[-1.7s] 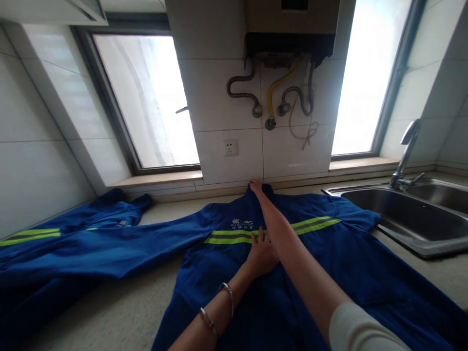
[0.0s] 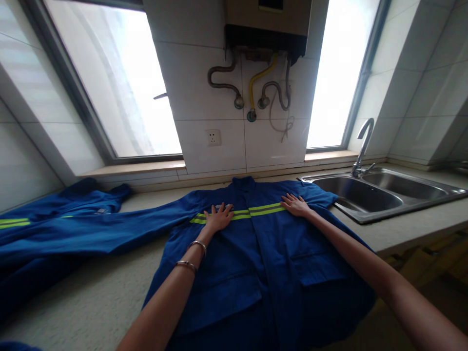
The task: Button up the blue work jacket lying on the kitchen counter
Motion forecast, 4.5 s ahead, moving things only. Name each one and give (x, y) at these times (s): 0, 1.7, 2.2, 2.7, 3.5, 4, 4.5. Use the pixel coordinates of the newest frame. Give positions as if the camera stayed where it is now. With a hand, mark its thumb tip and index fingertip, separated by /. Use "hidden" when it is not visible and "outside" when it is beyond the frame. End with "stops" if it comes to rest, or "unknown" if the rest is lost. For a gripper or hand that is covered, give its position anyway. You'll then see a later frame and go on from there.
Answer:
right hand: (282, 204)/(282, 197) (319, 204)/(319, 196) (327, 203)/(324, 199) (298, 192)/(295, 189) (259, 209)/(259, 206) (281, 187)/(280, 186) (330, 192)/(332, 200)

